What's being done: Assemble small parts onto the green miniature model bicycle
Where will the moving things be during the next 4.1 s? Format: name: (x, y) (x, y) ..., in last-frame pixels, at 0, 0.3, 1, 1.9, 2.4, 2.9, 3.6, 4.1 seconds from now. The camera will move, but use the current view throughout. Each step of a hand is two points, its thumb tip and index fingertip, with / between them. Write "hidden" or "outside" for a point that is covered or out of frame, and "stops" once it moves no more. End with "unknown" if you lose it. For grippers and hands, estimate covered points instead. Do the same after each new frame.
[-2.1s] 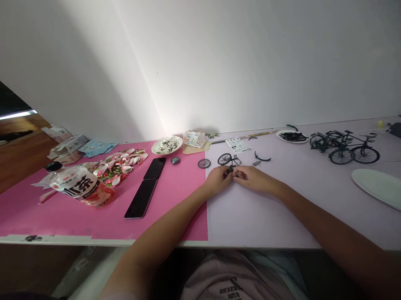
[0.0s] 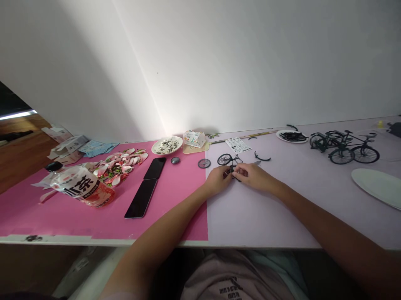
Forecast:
left hand: (232, 174)/(234, 176) (232, 174)/(233, 176) (232, 174)/(234, 175) (232, 171)/(234, 171) (231, 170)/(232, 168) (228, 168)/(229, 166) stops
right hand: (234, 174)/(237, 177) (238, 162)/(246, 169) (235, 171)/(237, 172) (235, 171)/(232, 171) (251, 158)/(249, 158) (243, 166)/(237, 165) (244, 159)/(243, 161) (240, 160)/(237, 162)

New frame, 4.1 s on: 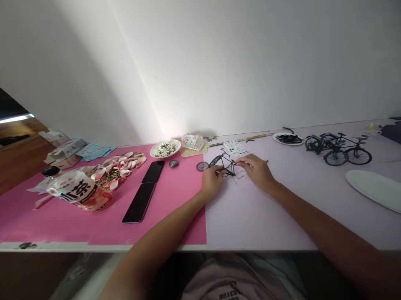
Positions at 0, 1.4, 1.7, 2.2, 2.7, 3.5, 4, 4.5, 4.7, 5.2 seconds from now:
green miniature model bicycle: (224, 163) (224, 163) (225, 163) (224, 162) (221, 159) (218, 156) (223, 158) (219, 158) (224, 160) (228, 161)
left hand: (224, 171)/(225, 169) (225, 171)/(226, 168) (224, 170)/(225, 168) (224, 170)/(224, 166) (223, 168)/(221, 164) (220, 165)/(218, 163) (222, 168)/(220, 168) (223, 166)/(220, 163) (228, 171)/(225, 167) (233, 177)/(231, 167)
right hand: (238, 162)/(235, 165) (233, 168)/(241, 174) (233, 168)/(236, 171) (233, 167)/(239, 174) (232, 170)/(232, 175) (232, 171)/(232, 172) (234, 166)/(239, 179) (236, 164)/(237, 171) (231, 169)/(233, 170) (232, 168)/(233, 169)

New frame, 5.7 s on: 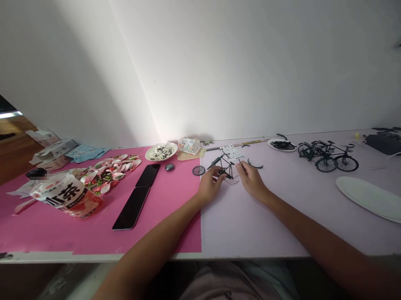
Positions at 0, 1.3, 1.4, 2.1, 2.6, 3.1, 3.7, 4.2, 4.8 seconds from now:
thin miniature screwdriver: (240, 163) (237, 170) (238, 170) (238, 172) stops
right hand: (235, 165)/(242, 175) (229, 177)/(238, 178) (229, 177)/(238, 178) (229, 171)/(230, 179) (233, 168)/(228, 172) (231, 171)/(229, 165) (232, 168)/(230, 164) (233, 167)/(228, 168) (233, 172)/(228, 167)

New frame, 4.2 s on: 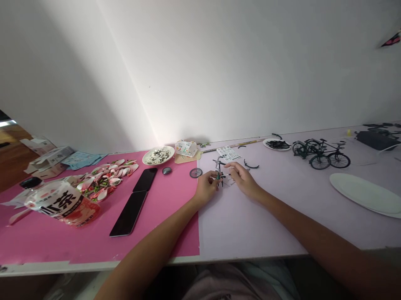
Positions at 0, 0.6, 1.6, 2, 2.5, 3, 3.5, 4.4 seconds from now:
small gray glue tube: hidden hidden (246, 170) (245, 170) (235, 166) (231, 173) stops
right hand: (230, 168)/(225, 169) (229, 173)/(225, 169) (248, 170)/(242, 167) (244, 171)/(242, 173) (234, 169)/(234, 168) (227, 176)/(226, 174) stops

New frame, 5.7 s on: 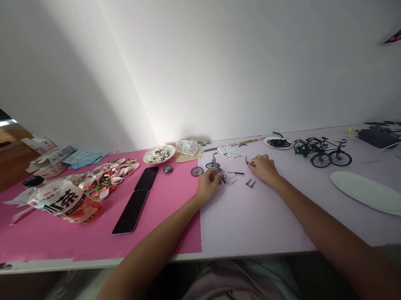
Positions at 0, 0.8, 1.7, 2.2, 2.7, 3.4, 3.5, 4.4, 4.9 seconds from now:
curved dark miniature fender: (247, 161) (237, 164) (233, 179) (233, 181) (232, 182) (226, 180) (226, 176) (227, 175) (230, 174)
right hand: (248, 165)/(249, 168) (238, 166)/(239, 166) (229, 170)/(229, 171) (230, 167)/(229, 170) (228, 169)/(227, 173) (230, 183)/(234, 184) (230, 179)/(232, 181) (226, 178)/(224, 179) (226, 177)/(225, 176)

